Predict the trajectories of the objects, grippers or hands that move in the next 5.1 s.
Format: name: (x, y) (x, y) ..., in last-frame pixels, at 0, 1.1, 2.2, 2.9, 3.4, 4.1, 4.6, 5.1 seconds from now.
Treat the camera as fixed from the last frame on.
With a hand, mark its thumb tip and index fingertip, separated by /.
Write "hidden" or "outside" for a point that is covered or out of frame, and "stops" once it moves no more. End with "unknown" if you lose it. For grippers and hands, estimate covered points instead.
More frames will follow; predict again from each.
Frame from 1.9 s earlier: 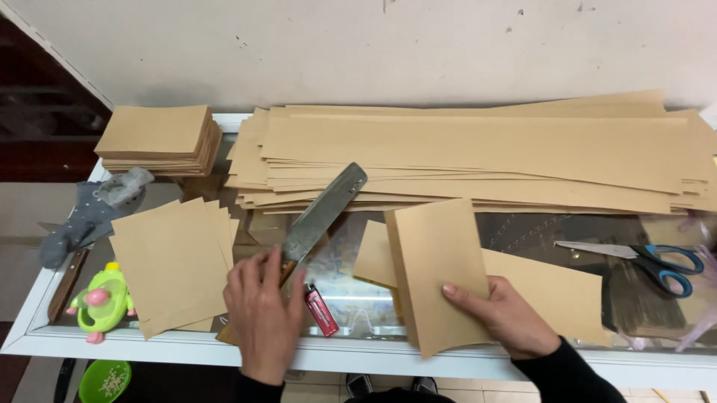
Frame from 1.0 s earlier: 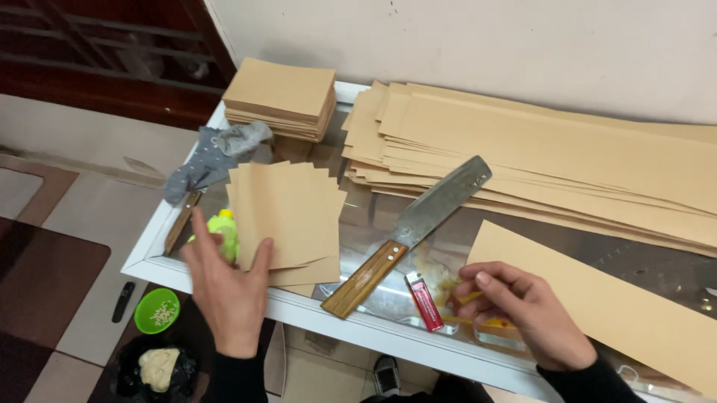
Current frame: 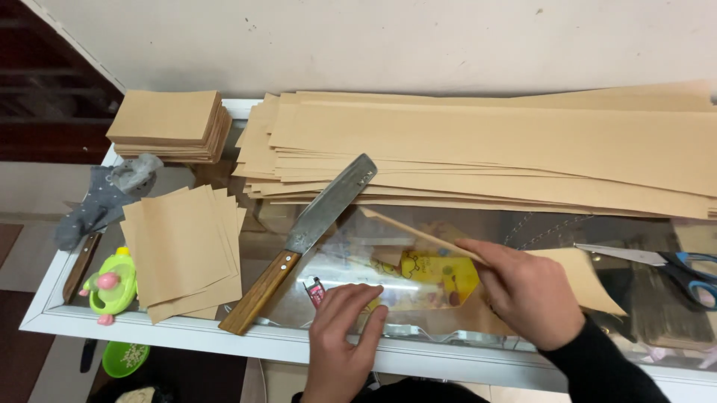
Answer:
short brown paper strip: (493, 260) (445, 280) (450, 284) stops
left hand: (383, 315)/(382, 293) (439, 309)/(452, 262) (416, 295)/(411, 253) (410, 293)/(410, 256) (410, 291)/(410, 255) (409, 293)/(411, 256) stops
right hand: (488, 272)/(466, 242) (509, 283)/(505, 296) (507, 290)/(507, 303) (507, 290)/(510, 301) (508, 289)/(509, 301) (510, 278)/(507, 298) (508, 280)/(507, 300) (475, 272)/(482, 258)

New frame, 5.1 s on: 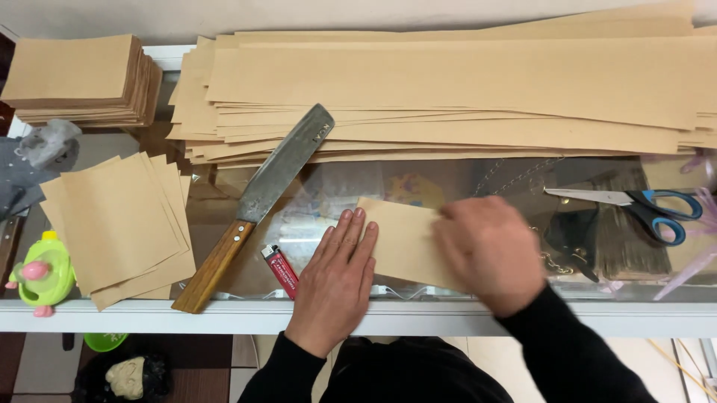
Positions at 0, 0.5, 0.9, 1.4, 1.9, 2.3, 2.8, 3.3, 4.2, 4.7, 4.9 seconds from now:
red lighter: (281, 271) (297, 261) (309, 253) (352, 217) (356, 175) (355, 207) (345, 265) (310, 265) (302, 289) stops
short brown paper strip: (417, 242) (415, 240) (420, 238) (422, 236) (423, 237) (419, 236) (420, 238) (435, 230) (449, 287) (449, 305) (444, 273)
left hand: (372, 262)/(373, 222) (315, 256)/(304, 240) (309, 261)/(305, 247) (355, 224)/(357, 209) (357, 185)/(354, 166) (359, 215)/(357, 199) (345, 268)/(349, 257) (311, 273)/(293, 234) (407, 299)/(407, 288) (393, 296)/(394, 298) (336, 263)/(324, 240)
right hand: (441, 228)/(448, 212) (369, 259)/(373, 222) (359, 270)/(366, 226) (357, 267)/(362, 228) (360, 264)/(366, 231) (361, 261)/(371, 226) (369, 256)/(376, 227) (443, 241)/(460, 184) (485, 293)/(489, 206) (470, 323)/(459, 314) (465, 294)/(460, 294)

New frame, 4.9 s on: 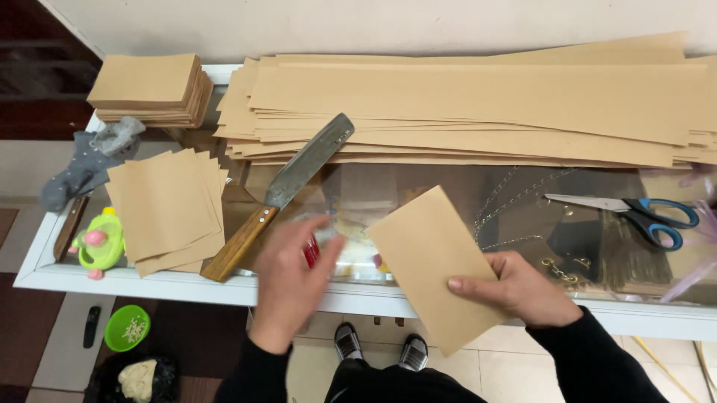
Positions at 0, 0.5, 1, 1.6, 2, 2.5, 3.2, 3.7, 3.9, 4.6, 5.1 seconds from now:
cleaver with wooden handle: (281, 193) (276, 187) (314, 229) (314, 229) (312, 228) (311, 228) (366, 213) (357, 227) (321, 230) (350, 228) (349, 234)
short brown paper strip: (438, 269) (466, 246) (487, 229) (483, 230) (483, 229) (481, 227) (440, 242) (454, 244) (467, 246) (445, 251) (441, 252)
left hand: (339, 242)/(331, 223) (273, 221)/(254, 185) (296, 262)/(286, 229) (297, 261)/(286, 229) (296, 260)/(284, 228) (295, 261)/(282, 229) (355, 242)/(342, 212) (339, 250)/(330, 219) (301, 259)/(293, 225) (334, 253)/(325, 222) (335, 258)/(324, 226)
right hand: (455, 287)/(453, 291) (480, 256)/(482, 265) (499, 239)/(491, 252) (497, 240)/(488, 250) (497, 240)/(490, 251) (498, 239)/(491, 252) (452, 262)/(452, 266) (468, 264)/(467, 270) (482, 264)/(476, 269) (460, 270)/(459, 273) (458, 272)/(456, 277)

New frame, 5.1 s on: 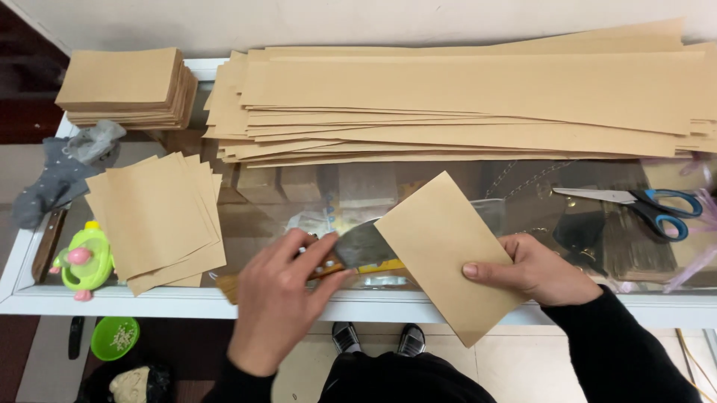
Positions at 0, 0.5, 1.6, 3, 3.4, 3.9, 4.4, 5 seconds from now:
cleaver with wooden handle: (362, 245) (338, 241) (329, 239) (277, 216) (277, 216) (277, 216) (244, 218) (218, 221)
short brown paper strip: (455, 256) (462, 261) (450, 279) (357, 235) (185, 211) (179, 210) stops
long brown paper strip: (464, 86) (464, 86) (464, 86) (464, 86) (464, 86) (464, 86) (464, 86) (494, 86)
left hand: (348, 271)/(335, 238) (320, 270)/(312, 234) (309, 270)/(300, 235) (322, 281)/(282, 217) (172, 247)/(106, 211) (237, 266)/(216, 231) (247, 273)/(239, 238) (252, 269)/(230, 241)
right hand: (472, 276)/(468, 279) (479, 279)/(472, 278) (469, 295)/(469, 296) (375, 259)/(374, 260) (353, 256)/(342, 257) (360, 237)/(351, 234) (409, 127)/(412, 106) (407, 105)/(415, 97)

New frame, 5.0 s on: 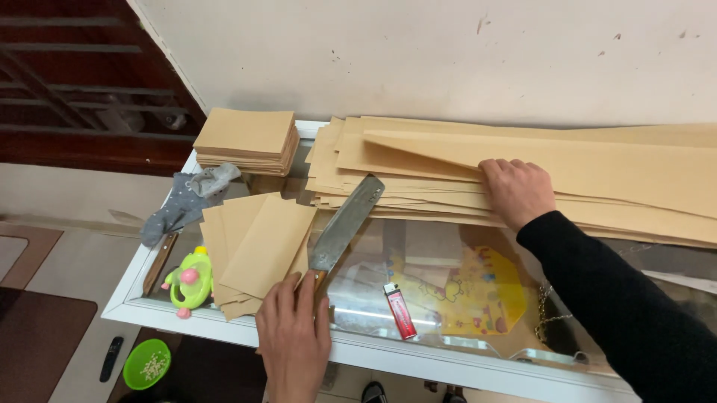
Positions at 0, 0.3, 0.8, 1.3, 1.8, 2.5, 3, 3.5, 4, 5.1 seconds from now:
cleaver with wooden handle: (326, 254) (455, 227) stops
long brown paper strip: (571, 166) (566, 172) (555, 267) (450, 263) (428, 264) (503, 289) (504, 285) stops
left hand: (326, 303)/(312, 273) (401, 286)/(382, 253) (367, 260)/(362, 237) (243, 281)/(250, 250) (272, 228)/(264, 214) (543, 332)/(554, 294) (561, 331)/(558, 291) (568, 331)/(564, 291) stops
right hand: (481, 171)/(488, 165) (488, 175)/(488, 168) (561, 287)/(547, 262) (634, 304)/(624, 284) (663, 308)/(639, 310) (621, 317)/(602, 329) (622, 316)/(601, 333) (610, 319)/(594, 334) (612, 320)/(594, 333) (611, 318)/(606, 332)

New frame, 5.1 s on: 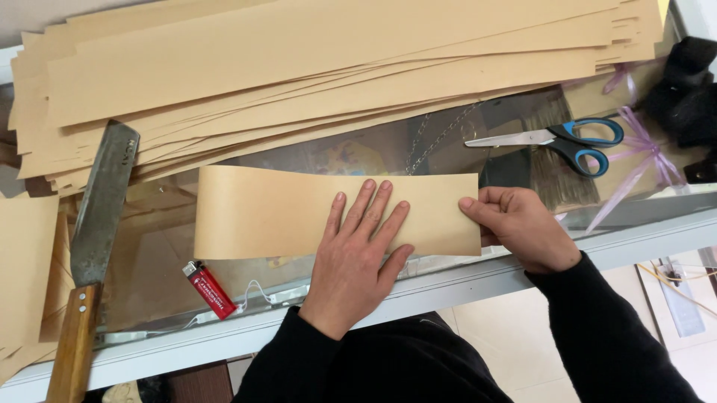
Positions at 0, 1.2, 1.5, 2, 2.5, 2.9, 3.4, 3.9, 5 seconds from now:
red lighter: (210, 290) (210, 290) (210, 290) (210, 290) (210, 290) (210, 290) (210, 290) (205, 244) (235, 212)
long brown paper strip: (337, 215) (353, 217) (401, 216) (405, 221) (402, 224) (381, 232) (381, 232) (384, 228) (385, 227)
left hand: (411, 248)/(404, 204) (406, 248)/(395, 202) (358, 251)/(345, 203) (283, 260)/(274, 213) (277, 274)/(267, 226) (282, 277)/(271, 223) (210, 274)/(154, 244) (209, 255)/(199, 240) (235, 223)/(231, 202)
right hand: (466, 205)/(465, 220) (474, 201)/(475, 213) (517, 198)/(528, 220) (523, 200)/(532, 226) (523, 203)/(545, 226) (309, 256)/(305, 222) (264, 284)/(264, 228) (259, 286)/(258, 237) (264, 278)/(266, 230)

